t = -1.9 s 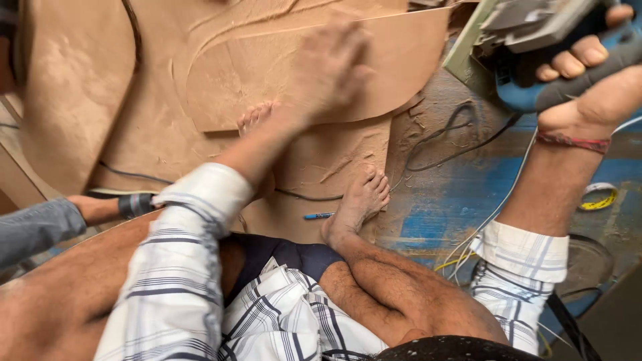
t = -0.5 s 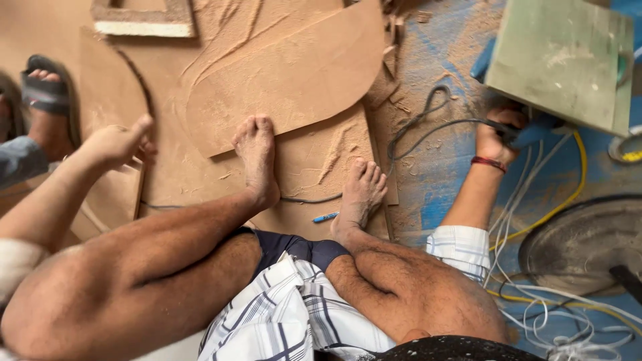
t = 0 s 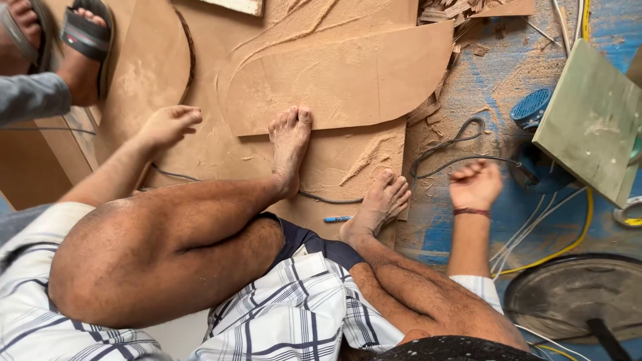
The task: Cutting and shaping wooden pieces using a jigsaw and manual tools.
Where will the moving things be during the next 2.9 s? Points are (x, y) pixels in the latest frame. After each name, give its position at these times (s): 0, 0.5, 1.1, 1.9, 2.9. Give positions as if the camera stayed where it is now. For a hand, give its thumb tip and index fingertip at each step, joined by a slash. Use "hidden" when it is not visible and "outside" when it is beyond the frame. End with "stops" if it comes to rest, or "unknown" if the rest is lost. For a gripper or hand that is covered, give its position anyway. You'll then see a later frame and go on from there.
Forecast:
plywood panel with rounded corners: (339, 80) (339, 80) (339, 73) (353, 69) (333, 103)
left hand: (196, 111)/(202, 114) (173, 120)/(171, 110) (231, 119)/(218, 113) (194, 104)/(197, 94) (214, 123)/(221, 119)
right hand: (501, 165)/(485, 161) (434, 130)/(439, 134) (418, 58)/(422, 53) (444, 52)/(437, 42) (419, 71)/(416, 63)

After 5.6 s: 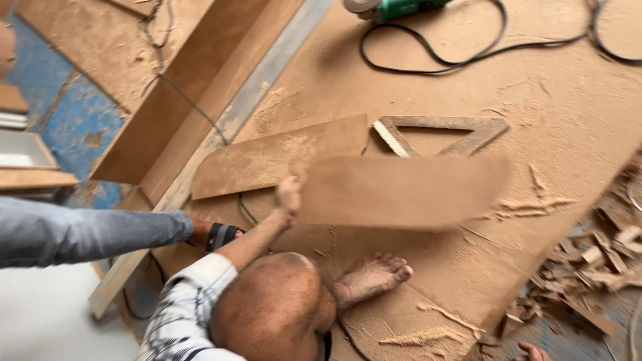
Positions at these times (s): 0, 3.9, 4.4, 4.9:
plywood panel with rounded corners: (401, 191) (297, 134) (291, 130) (288, 154)
left hand: (302, 171)/(304, 183) (293, 157)/(282, 116) (292, 155)/(283, 96) (285, 164)/(271, 141)

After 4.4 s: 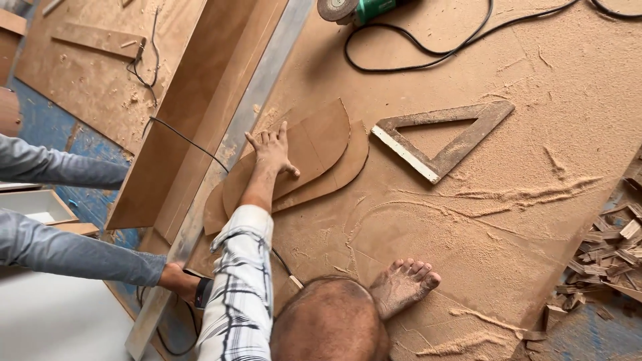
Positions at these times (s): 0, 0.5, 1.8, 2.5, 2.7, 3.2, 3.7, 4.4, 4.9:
plywood panel with rounded corners: (293, 152) (292, 177) (496, 239) (529, 274) (535, 282) stops
wooden triangular set square: (437, 135) (437, 135) (437, 135) (437, 135) (437, 135) (465, 130) (494, 256) (509, 271) (505, 268)
left hand: (297, 176)/(280, 121) (292, 186)/(275, 168) (453, 251)/(450, 260) (486, 282)/(476, 294) (467, 210)/(472, 206) (436, 168)/(456, 157) (477, 294)/(491, 282) (479, 320)/(513, 308) (477, 302)/(509, 292)

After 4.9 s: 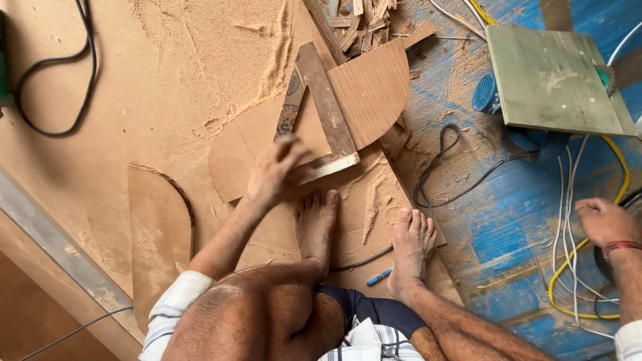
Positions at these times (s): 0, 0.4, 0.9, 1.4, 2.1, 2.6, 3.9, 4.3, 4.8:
blue circular saw with green base plate: (547, 90) (547, 90) (547, 90) (547, 90) (533, 97) (536, 87) (425, 127) (424, 124) (422, 119)
plywood panel with rounded corners: (313, 118) (313, 118) (317, 107) (338, 87) (330, 98) (327, 96) stops
wooden triangular set square: (315, 122) (319, 117) (324, 107) (346, 91) (331, 89) (324, 87) (314, 88) stops
white electrical cable: (567, 226) (567, 222) (577, 242) (555, 198) stops
left hand: (309, 177)/(310, 148) (297, 103)/(289, 83) (305, 106)/(287, 79) (321, 83)/(302, 57) (318, 90)/(302, 61) stops
right hand: (579, 206)/(581, 207) (567, 226)/(563, 225) (563, 260)/(560, 258) (531, 223)/(521, 219) (522, 132)/(503, 132) (566, 124)/(558, 123) (434, 154)/(426, 163) (432, 151)/(425, 165) (427, 143)/(422, 156)

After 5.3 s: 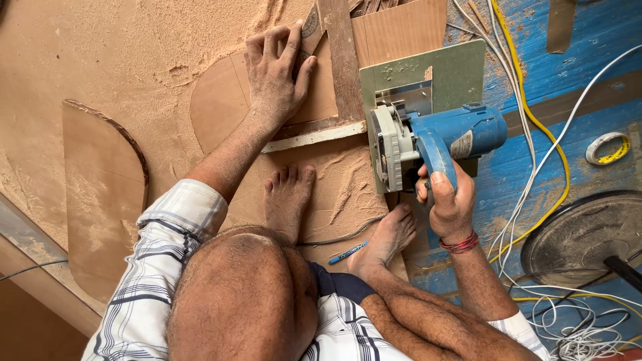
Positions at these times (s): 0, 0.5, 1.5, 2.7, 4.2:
blue circular saw with green base plate: (431, 125) (458, 109) (467, 128) (443, 125) (489, 119)
wooden triangular set square: (321, 85) (321, 73) (315, 70) (315, 77) (320, 75)
left hand: (312, 60)/(297, 23) (312, 49)/(295, 11) (305, 46)/(288, 8) (303, 50)/(288, 15) (309, 46)/(292, 8)
right hand: (438, 174)/(424, 174) (449, 160)/(434, 164) (470, 165)/(451, 168) (437, 173)/(425, 179) (500, 163)/(474, 162)

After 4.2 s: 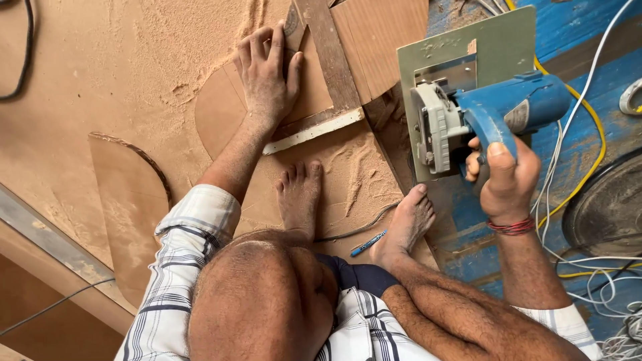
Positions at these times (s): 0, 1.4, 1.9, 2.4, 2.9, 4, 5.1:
blue circular saw with green base plate: (480, 100) (421, 105) (415, 93) (450, 104) (447, 106) (420, 112) (406, 88)
wooden triangular set square: (313, 80) (309, 79) (305, 83) (304, 75) (302, 72) (304, 76) (303, 81)
right hand: (496, 144)/(473, 145) (429, 154)/(420, 160) (423, 144)/(414, 149) (466, 145)/(448, 145) (459, 152)/(445, 149) (424, 165)/(418, 165) (413, 135)/(404, 141)

